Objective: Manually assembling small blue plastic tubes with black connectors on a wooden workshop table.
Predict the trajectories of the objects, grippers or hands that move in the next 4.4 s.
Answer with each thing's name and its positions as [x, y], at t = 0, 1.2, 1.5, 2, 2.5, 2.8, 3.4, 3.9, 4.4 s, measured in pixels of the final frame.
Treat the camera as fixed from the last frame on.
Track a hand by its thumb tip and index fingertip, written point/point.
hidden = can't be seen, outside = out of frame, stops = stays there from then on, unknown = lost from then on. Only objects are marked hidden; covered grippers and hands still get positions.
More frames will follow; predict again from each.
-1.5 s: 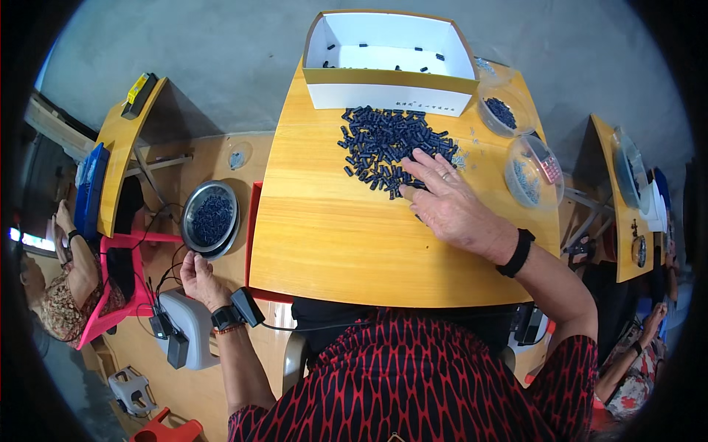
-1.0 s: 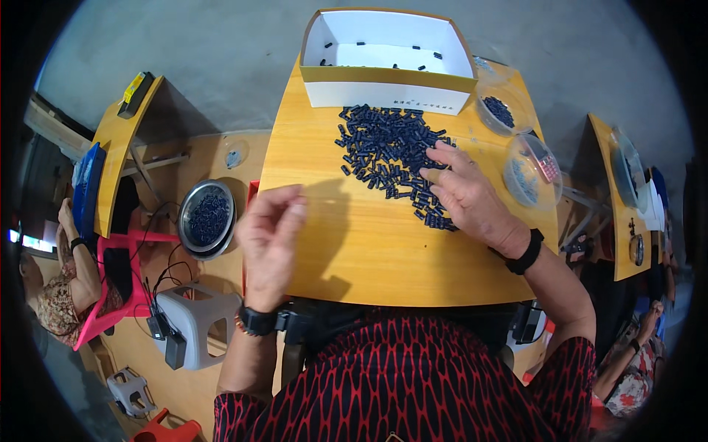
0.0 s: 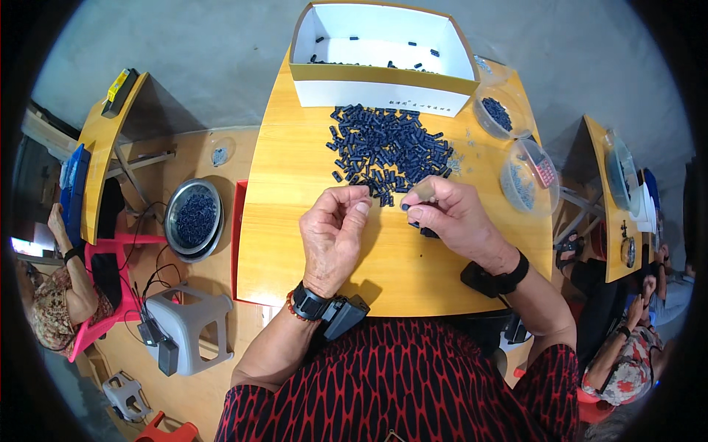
small dark blue plastic tube: [405, 207] [378, 218] [382, 216] [379, 212] [379, 211] [382, 211] [379, 210] [376, 208] [328, 190]
left hand: [367, 204]/[363, 191] [372, 222]/[374, 214] [377, 218]/[378, 211] [377, 215]/[378, 208] [379, 215]/[378, 209] [381, 216]/[379, 211] [379, 215]/[376, 211] [374, 213]/[371, 210] [328, 194]/[323, 191]
right hand: [412, 212]/[412, 208] [481, 182]/[478, 174] [469, 187]/[473, 184] [409, 212]/[406, 204] [390, 206]/[388, 200] [395, 208]/[390, 205] [396, 211]/[393, 206] [408, 205]/[399, 198] [404, 203]/[410, 201]

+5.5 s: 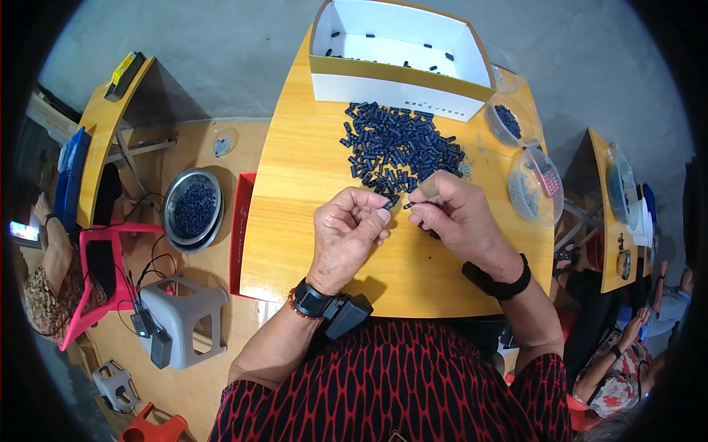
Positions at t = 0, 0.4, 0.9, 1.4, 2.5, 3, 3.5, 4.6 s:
small dark blue plastic tube: [387, 206] [390, 209] [391, 209] [394, 209] [388, 205] [399, 216] hidden hidden
small black connector: [407, 207] [400, 203] [398, 203] [399, 204] [392, 201] [403, 213] hidden hidden
left hand: [384, 209]/[380, 203] [387, 214]/[385, 208] [389, 215]/[387, 209] [390, 215]/[388, 210] [383, 211]/[384, 205] [393, 219]/[396, 221] [401, 232]/[400, 235] [232, 238]/[232, 239]
right hand: [421, 211]/[419, 204] [411, 208]/[412, 201] [412, 208]/[413, 205] [419, 206]/[421, 207] [393, 226]/[400, 206] [397, 237]/[407, 214] [404, 248]/[411, 236] [414, 208]/[416, 204]

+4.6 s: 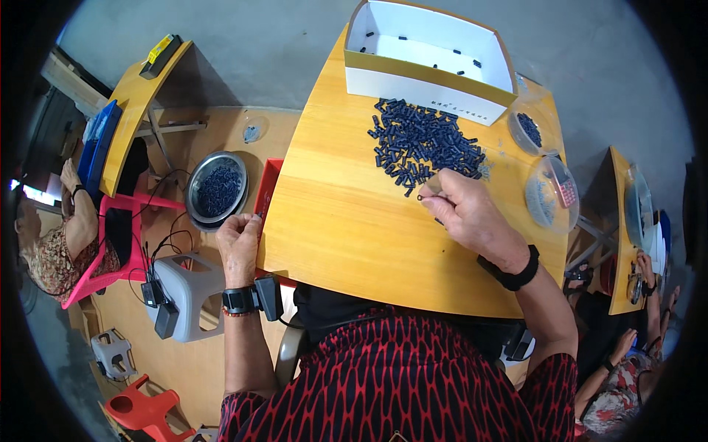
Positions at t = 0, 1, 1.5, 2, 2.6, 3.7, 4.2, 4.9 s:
small dark blue plastic tube: [420, 198] [386, 209] [384, 210] [388, 212] [393, 216] [398, 224] [394, 216] [385, 206]
left hand: [254, 216]/[254, 218] [388, 212]/[386, 208] [388, 216]/[383, 207] [390, 219]/[385, 212] [395, 222]/[391, 214] [396, 228]/[393, 226] [392, 218]/[391, 216] [385, 210]/[383, 206]
right hand: [431, 201]/[434, 197] [436, 209]/[433, 205] [498, 187]/[500, 185] [483, 191]/[488, 193] [442, 211]/[452, 209] [414, 221]/[421, 217] [414, 216]/[414, 212] [426, 195]/[419, 191]

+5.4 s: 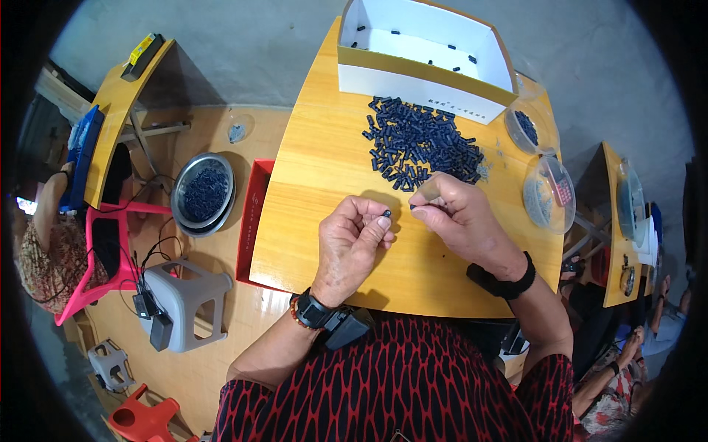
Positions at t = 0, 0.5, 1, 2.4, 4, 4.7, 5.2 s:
small dark blue plastic tube: [386, 214] [400, 218] [418, 226] [408, 225] [408, 227] [407, 223] [416, 233]
small black connector: [413, 207] [426, 213] [424, 221] [414, 224] [411, 223] [410, 218] [419, 231]
left hand: [386, 217]/[385, 212] [401, 221]/[398, 216] [417, 230]/[418, 221] [406, 228]/[407, 223] [405, 230]/[403, 224] [403, 227]/[398, 224] [412, 235]/[412, 234]
right hand: [423, 210]/[421, 204] [433, 213]/[427, 204] [434, 219]/[429, 215] [424, 227]/[419, 216] [421, 222]/[415, 217] [413, 238]/[415, 222] [418, 253]/[422, 228]

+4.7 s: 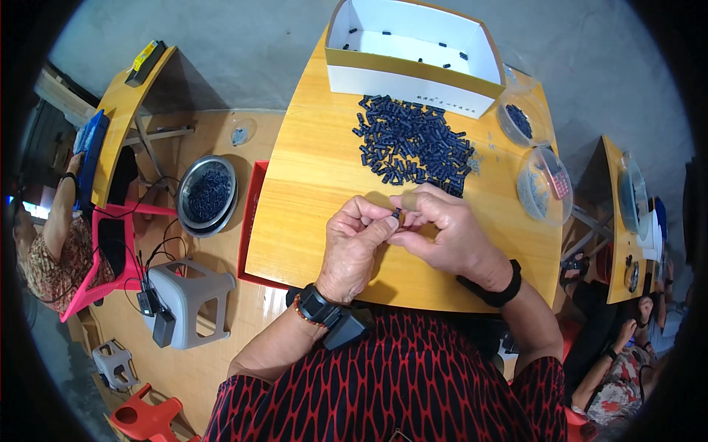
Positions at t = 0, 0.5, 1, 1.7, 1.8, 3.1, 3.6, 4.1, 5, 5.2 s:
small dark blue plastic tube: [395, 214] [404, 225] [404, 226] [400, 224] [393, 217] hidden hidden hidden hidden hidden
small black connector: [398, 210] [407, 223] [408, 225] [401, 219] [394, 214] hidden hidden hidden hidden hidden
small dark blue plastic tube: hidden hidden hidden hidden hidden [433, 220] [411, 212] [390, 204] stops
left hand: [392, 219]/[386, 216] [401, 227]/[401, 226] [400, 228]/[402, 231] [394, 227]/[394, 229] [387, 221]/[386, 223] [309, 210]/[305, 201] [396, 217]/[397, 214] [395, 205]/[397, 201] [399, 211]/[395, 204] [398, 211]/[394, 204]
right hand: [401, 229]/[403, 213] [406, 244]/[409, 220] [404, 245]/[408, 225] [413, 244]/[413, 221] [426, 232]/[427, 213] [438, 228]/[440, 224] [436, 233]/[433, 224] [488, 177]/[490, 175] [487, 191]/[489, 186] [488, 189]/[489, 187]

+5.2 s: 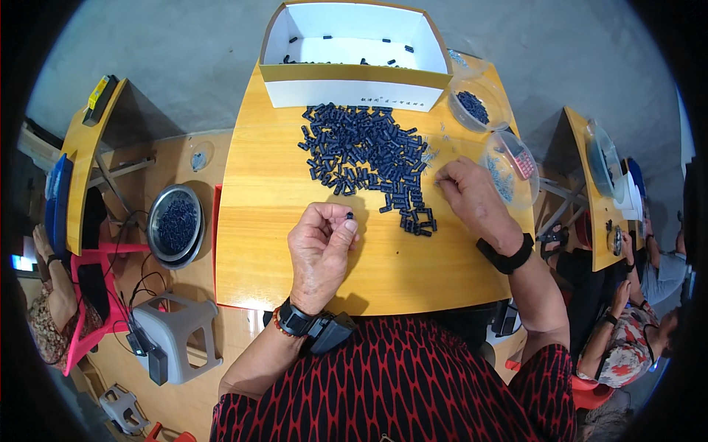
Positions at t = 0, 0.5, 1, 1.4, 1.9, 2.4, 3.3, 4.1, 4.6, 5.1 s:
left hand: [354, 221]/[349, 214] [354, 219]/[349, 212] [359, 226]/[355, 217] [357, 224]/[359, 218] [358, 223]/[357, 217] [358, 222]/[354, 222] [357, 225]/[354, 226] [353, 223]/[348, 221] [339, 210]/[340, 207] [343, 212]/[342, 207]
right hand: [447, 182]/[448, 180] [444, 190]/[447, 186] [400, 218]/[393, 210] [373, 215]/[365, 208] [375, 215]/[371, 213] [372, 217]/[370, 213] [367, 216]/[366, 219] [373, 222]/[372, 222] [365, 197]/[365, 195] [369, 207]/[366, 205]

